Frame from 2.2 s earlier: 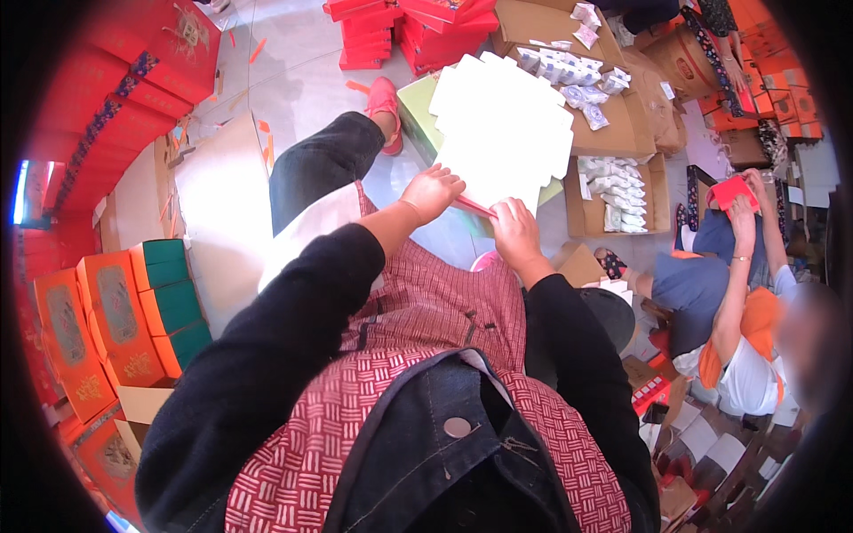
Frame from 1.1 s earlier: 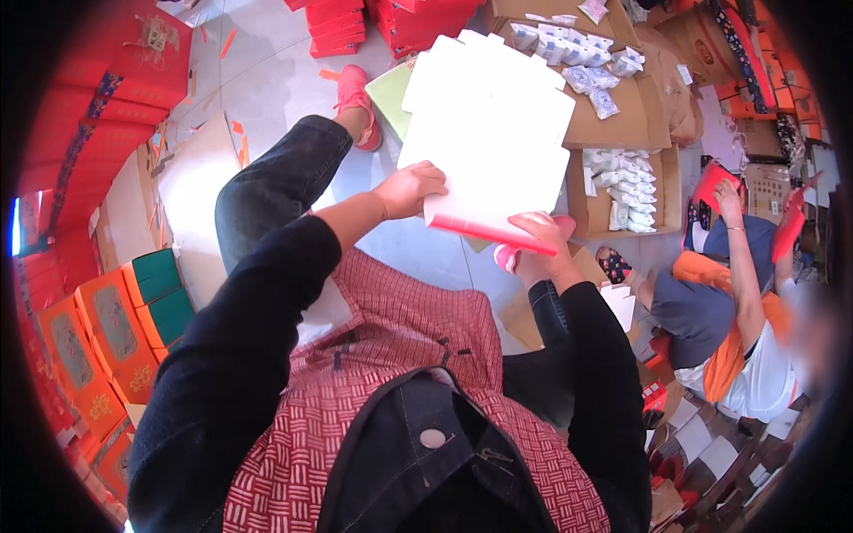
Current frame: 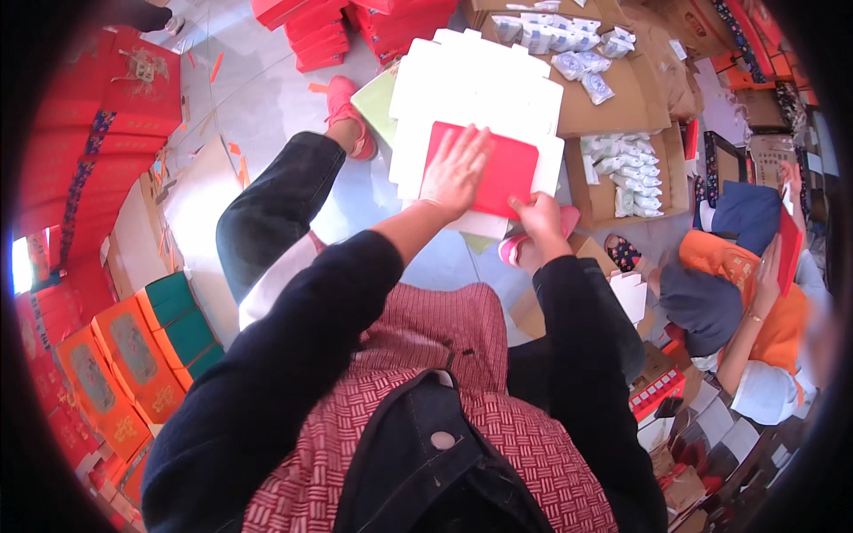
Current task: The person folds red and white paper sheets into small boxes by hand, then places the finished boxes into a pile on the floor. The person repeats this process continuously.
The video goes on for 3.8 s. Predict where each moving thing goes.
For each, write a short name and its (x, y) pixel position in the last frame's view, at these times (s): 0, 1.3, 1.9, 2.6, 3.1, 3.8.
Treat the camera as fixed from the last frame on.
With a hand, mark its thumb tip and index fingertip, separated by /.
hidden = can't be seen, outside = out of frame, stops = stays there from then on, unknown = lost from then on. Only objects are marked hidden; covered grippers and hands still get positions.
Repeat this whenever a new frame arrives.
left hand: (485, 173)/(490, 142) (423, 220)/(445, 199) (420, 226)/(440, 211) (434, 185)/(422, 170) (498, 164)/(513, 142) (506, 176)/(519, 148)
right hand: (508, 199)/(522, 205) (516, 249)/(515, 213) (515, 227)/(512, 211) (510, 203)/(520, 193) (507, 197)/(516, 193) (526, 160)/(539, 146)

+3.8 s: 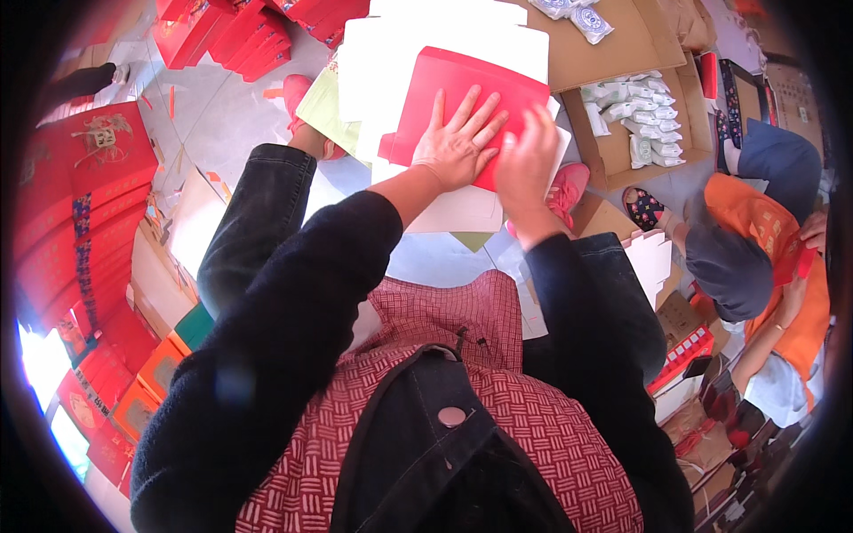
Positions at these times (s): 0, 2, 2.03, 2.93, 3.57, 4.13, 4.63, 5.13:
red and white cardboard box blank: (469, 113) (507, 176) (507, 171) (446, 148) (455, 143) (460, 124) (466, 119) (458, 138)
left hand: (493, 154)/(504, 118) (391, 179)/(366, 150) (390, 181)/(368, 152) (390, 198)/(394, 188) (409, 215)/(416, 203) (426, 204)/(424, 197) (429, 194)/(426, 177) (415, 221)/(425, 207)
right hand: (512, 135)/(526, 115) (621, 197)/(613, 157) (623, 186)/(612, 146) (474, 224)/(470, 178) (494, 226)/(491, 221) (492, 213)/(495, 209) (494, 202)/(505, 187) (494, 242)/(494, 224)

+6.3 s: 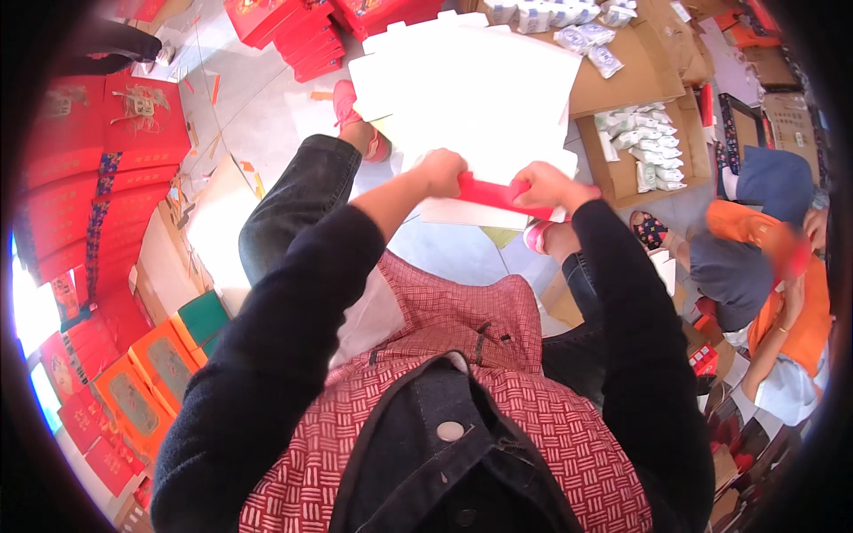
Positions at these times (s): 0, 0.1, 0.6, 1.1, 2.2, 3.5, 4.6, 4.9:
red and white cardboard box blank: (500, 127) (498, 131) (490, 131) (491, 119) (486, 109) (494, 159) (492, 144) (486, 136)
left hand: (451, 193)/(458, 185) (450, 203)/(454, 196) (420, 180)/(403, 167) (414, 173)/(405, 165) (440, 219)/(437, 213) (432, 221)/(431, 206) (503, 47)/(489, 10) unknown
right hand: (516, 204)/(512, 194) (513, 213)/(512, 203) (560, 197)/(562, 190) outside (494, 174)/(502, 162) (597, 158)/(601, 147) (473, 210)/(479, 205) (463, 213)/(469, 208)

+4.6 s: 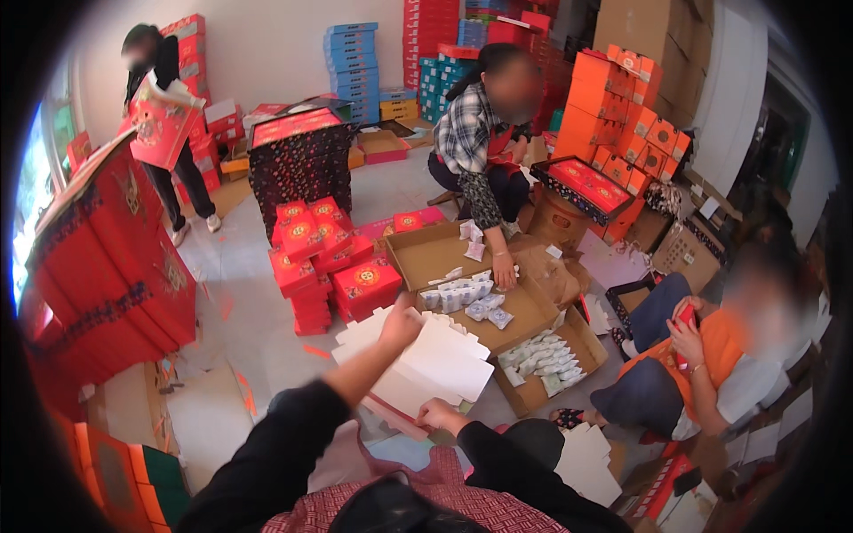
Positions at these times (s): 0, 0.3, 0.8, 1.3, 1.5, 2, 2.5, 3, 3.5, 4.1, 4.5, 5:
red and white cardboard box blank: (424, 380) (420, 377) (417, 381) (416, 382) (415, 381) (414, 378) (428, 372) (420, 374) (435, 367) (479, 426) (472, 466) (456, 468)
left hand: (420, 318)/(413, 299) (529, 183)/(524, 165) (336, 384)/(329, 388) (324, 384)/(318, 388) (324, 385)/(319, 388) (325, 384)/(319, 388) (403, 434)/(414, 411) (410, 438)/(423, 412) (397, 357)/(386, 315) (390, 401)/(407, 382) (441, 455)/(449, 446) (441, 451)/(443, 443)
right hand: (416, 423)/(420, 420) (409, 427)/(413, 425) (406, 434)/(416, 428) (413, 434)/(419, 430) (415, 424)/(417, 424) (420, 413)/(418, 407) (418, 407)/(423, 407) (425, 382)/(428, 384) (494, 368)/(496, 367) (478, 379)/(443, 378) (498, 434)/(481, 440) (442, 429)/(440, 438)

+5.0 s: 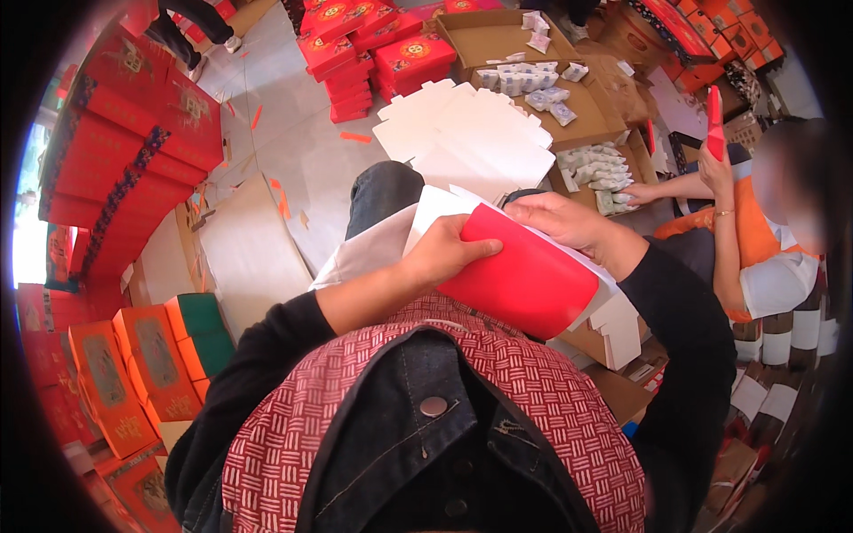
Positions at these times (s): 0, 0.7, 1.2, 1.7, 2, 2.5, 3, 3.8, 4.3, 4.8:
red and white cardboard box blank: (513, 269) (502, 269) (491, 271) (485, 272) (482, 271) stops
left hand: (499, 243)/(500, 234) (477, 249)/(463, 219) (472, 248)/(457, 222) (467, 234)/(473, 233) (463, 229)/(470, 229) (464, 233)/(471, 232) (463, 233)/(471, 230) (460, 229)/(468, 230) (459, 230)/(465, 229) (458, 247)/(453, 221)
right hand: (506, 212)/(498, 226) (502, 218)/(480, 201) (496, 226)/(474, 200) (492, 239)/(470, 208) (508, 250)/(482, 220) (507, 256)/(481, 228) (507, 257)/(479, 228) (503, 261)/(477, 231) (501, 262)/(476, 230) (506, 260)/(488, 232)

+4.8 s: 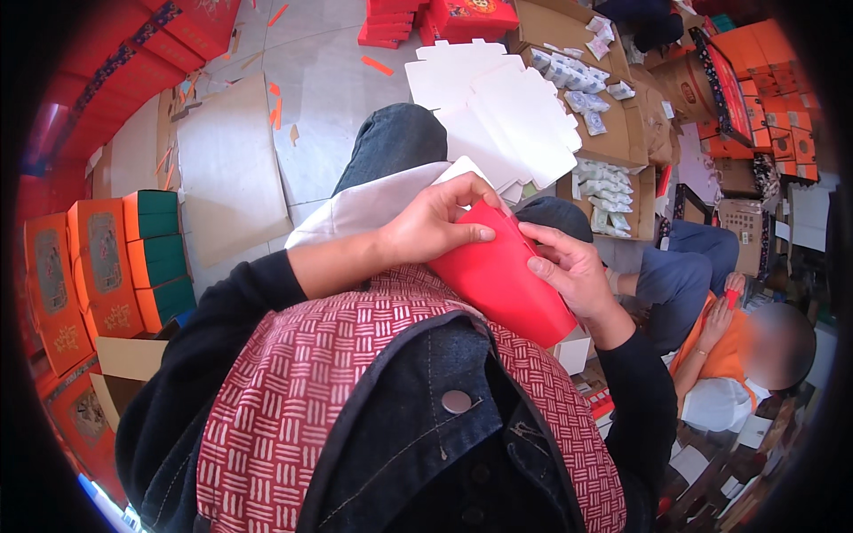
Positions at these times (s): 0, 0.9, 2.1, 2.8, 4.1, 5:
red and white cardboard box blank: (501, 269) (500, 267) (536, 241) (552, 198) stops
left hand: (491, 234)/(494, 205) (491, 214)/(487, 221) (534, 169)/(525, 153) (542, 242)/(541, 241) (539, 243)/(544, 249) (541, 251)/(543, 258)
right hand: (531, 263)/(522, 228) (530, 254)/(522, 223) (572, 252)/(589, 196) (580, 242)/(583, 223) (569, 259)/(575, 236) (555, 266)/(575, 248)

